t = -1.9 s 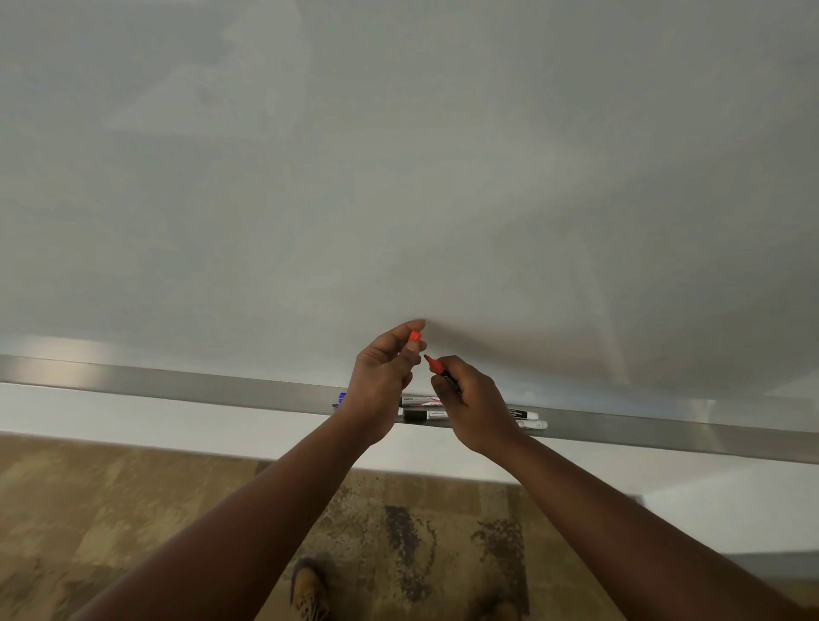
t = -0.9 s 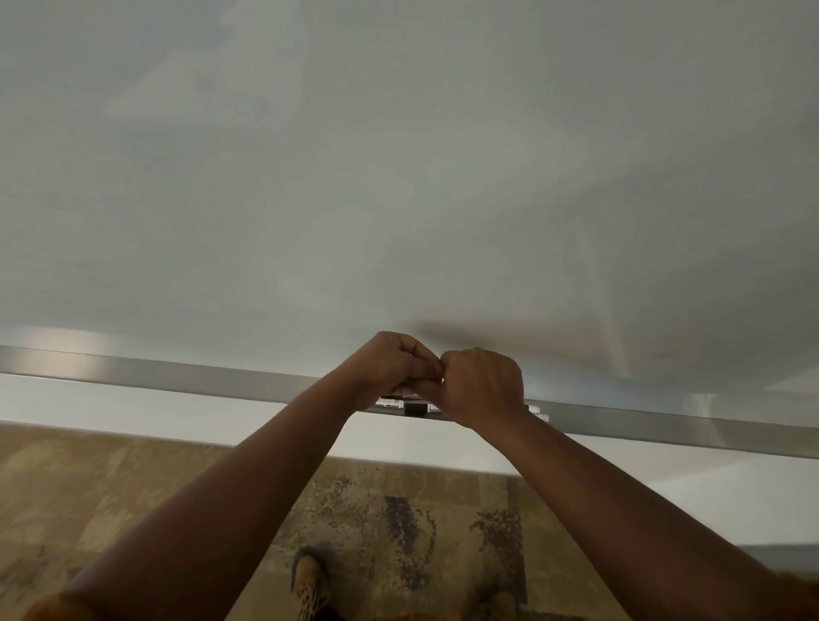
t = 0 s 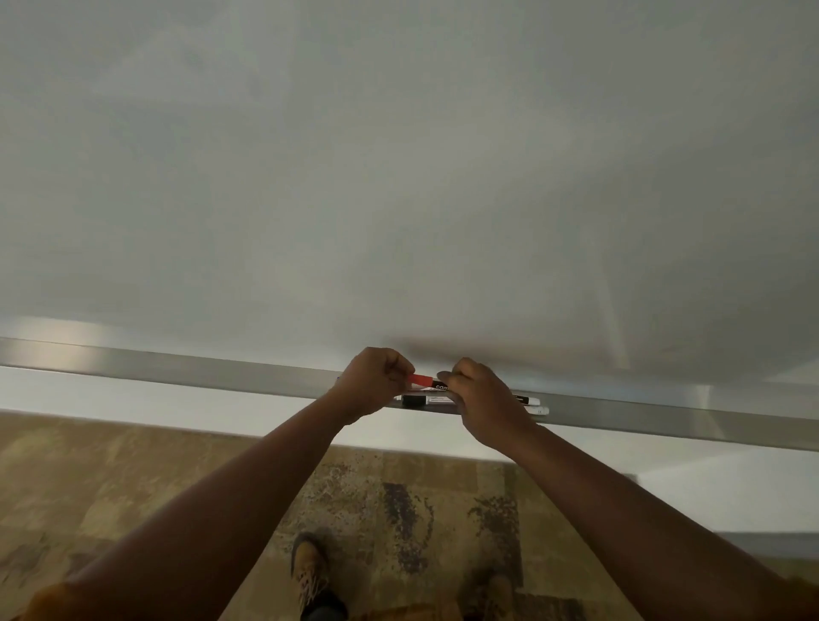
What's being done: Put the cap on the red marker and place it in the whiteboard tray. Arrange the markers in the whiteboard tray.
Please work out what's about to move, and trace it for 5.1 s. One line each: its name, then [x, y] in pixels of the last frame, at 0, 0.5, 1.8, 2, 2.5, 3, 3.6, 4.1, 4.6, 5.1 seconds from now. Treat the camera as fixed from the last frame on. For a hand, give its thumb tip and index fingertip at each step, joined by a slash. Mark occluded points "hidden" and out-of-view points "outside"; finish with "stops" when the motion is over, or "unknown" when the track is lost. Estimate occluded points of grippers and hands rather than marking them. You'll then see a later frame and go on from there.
red marker cap: [420, 380] [431, 389] hidden hidden [430, 393] stops
blue marker: hidden hidden [405, 389] [409, 386] [417, 381] [433, 355] hidden hidden [402, 394] [365, 395]
blue marker cap: hidden hidden [351, 386] [355, 385] [377, 379] [419, 345] hidden hidden [370, 389] [343, 392]
left hand: [401, 383]/[409, 378] [357, 395]/[375, 395] [337, 389]/[350, 393] [341, 389]/[354, 387] [376, 379]/[388, 374] [428, 361]/[434, 347] [422, 367]/[433, 351] [420, 373]/[424, 361] [388, 402]/[396, 391] [348, 396]/[361, 390]
right hand: [456, 392]/[442, 377] [483, 415]/[462, 402] [424, 390]/[424, 391] [431, 389]/[430, 394] [440, 382]/[437, 381] [425, 365]/[418, 372] [427, 333]/[430, 377] [415, 345]/[430, 381] [421, 399]/[418, 394] [463, 404]/[450, 401]

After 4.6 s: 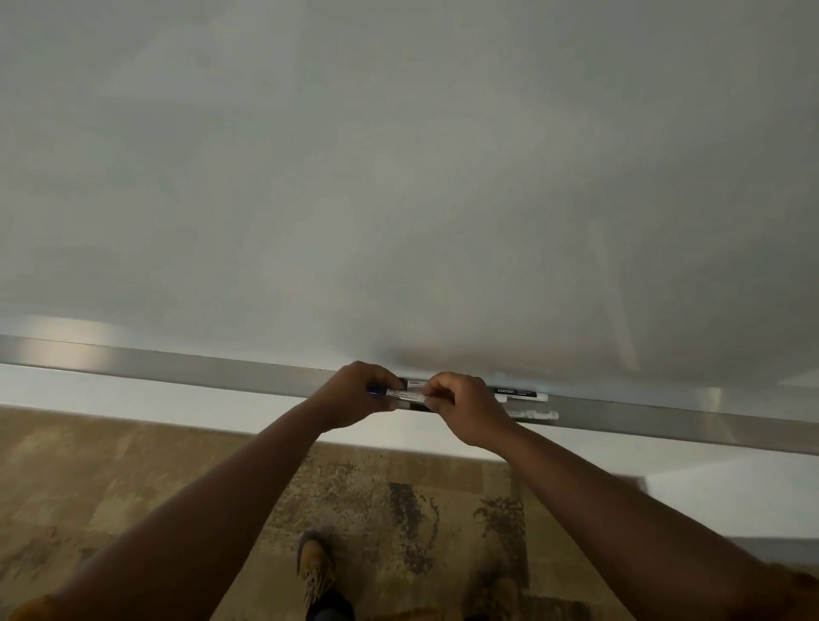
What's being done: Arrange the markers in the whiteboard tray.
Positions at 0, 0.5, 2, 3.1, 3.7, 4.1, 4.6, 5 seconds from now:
red marker: [462, 396] [462, 395] [461, 396] [413, 400] [385, 397] [383, 398] [382, 397] [377, 400]
red marker cap: [438, 394] [439, 393] [438, 395] [389, 399] [366, 398] [363, 398] [353, 398] [344, 397]
blue marker: [408, 396] [372, 396] [381, 401] [377, 392] hidden hidden hidden [381, 389]
blue marker cap: [376, 391] [349, 394] hidden hidden hidden hidden hidden [348, 387]
black-capped marker with blue label: [443, 407] [443, 407] [443, 407] [463, 407] [463, 405] [463, 405] [454, 406] [461, 406]
left hand: [394, 404]/[402, 392] [354, 397]/[367, 391] [365, 398]/[384, 392] [348, 392]/[363, 390] [357, 398]/[369, 399] [358, 396]/[376, 387] [362, 395]/[375, 384] [412, 399]/[415, 389]
right hand: [428, 401]/[425, 396] [470, 406]/[457, 403] [477, 407]/[467, 403] [429, 406]/[419, 405] [406, 410]/[396, 409] [415, 413]/[407, 407] [455, 408]/[444, 404] [527, 443]/[507, 417]

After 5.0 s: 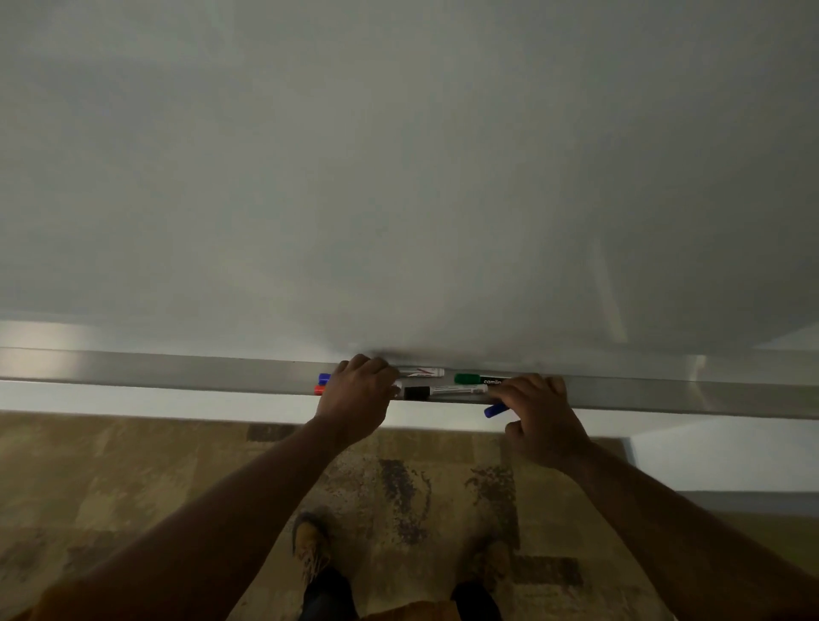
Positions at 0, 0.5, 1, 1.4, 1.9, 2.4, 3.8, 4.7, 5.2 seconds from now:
blue-capped white marker: [518, 401] [502, 398] [451, 383] [442, 383] [447, 383] [442, 382] hidden [443, 384] [440, 385]
black-capped marker with red print: [408, 371] [404, 370] [404, 370] [404, 370] [404, 370] [405, 371] [503, 396] [531, 395] [526, 398]
green marker: [490, 380] [490, 380] [490, 380] [490, 380] [490, 376] [500, 381] [509, 386] [515, 381] [523, 388]
left hand: [393, 389]/[395, 378] [410, 389]/[426, 382] [417, 391]/[421, 370] [410, 394]/[426, 386] [387, 388]/[402, 376] [364, 372]/[365, 372] [446, 400]/[459, 392] [460, 396]/[474, 386] [479, 391]/[473, 382]
right hand: [515, 427]/[494, 401] [496, 403]/[486, 388] [463, 391]/[441, 377] [457, 395]/[424, 381] [502, 401]/[489, 388] [451, 384]/[444, 382] [561, 414]/[543, 404] [542, 399]/[531, 388] [530, 396]/[526, 385]

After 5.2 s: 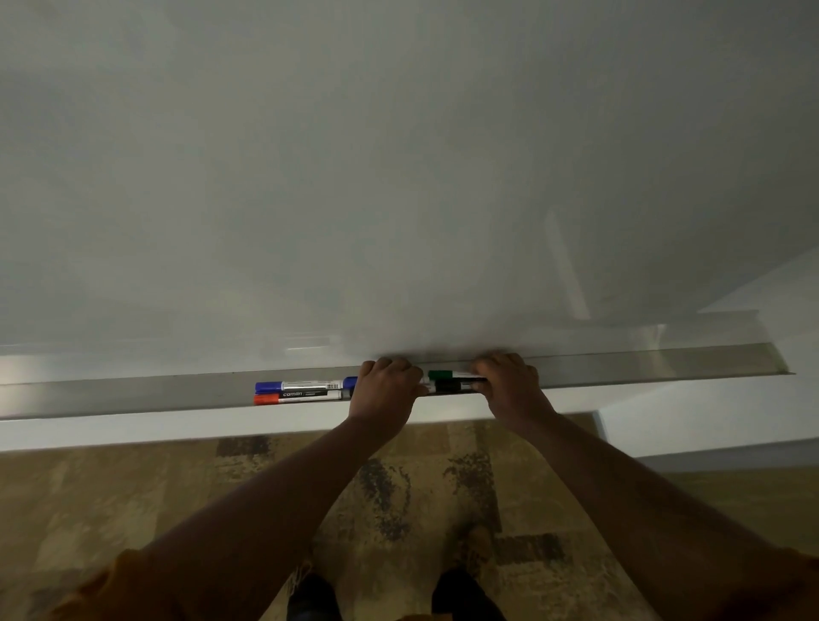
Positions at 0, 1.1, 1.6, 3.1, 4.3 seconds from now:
left hand: [424, 383]/[419, 375] [400, 390]/[420, 367] [396, 395]/[422, 367] [390, 389]/[406, 372] [328, 394]/[322, 383]
right hand: [477, 383]/[473, 372] [477, 392]/[451, 368] [473, 394]/[451, 371] [452, 385]/[444, 372] [437, 390]/[432, 374]

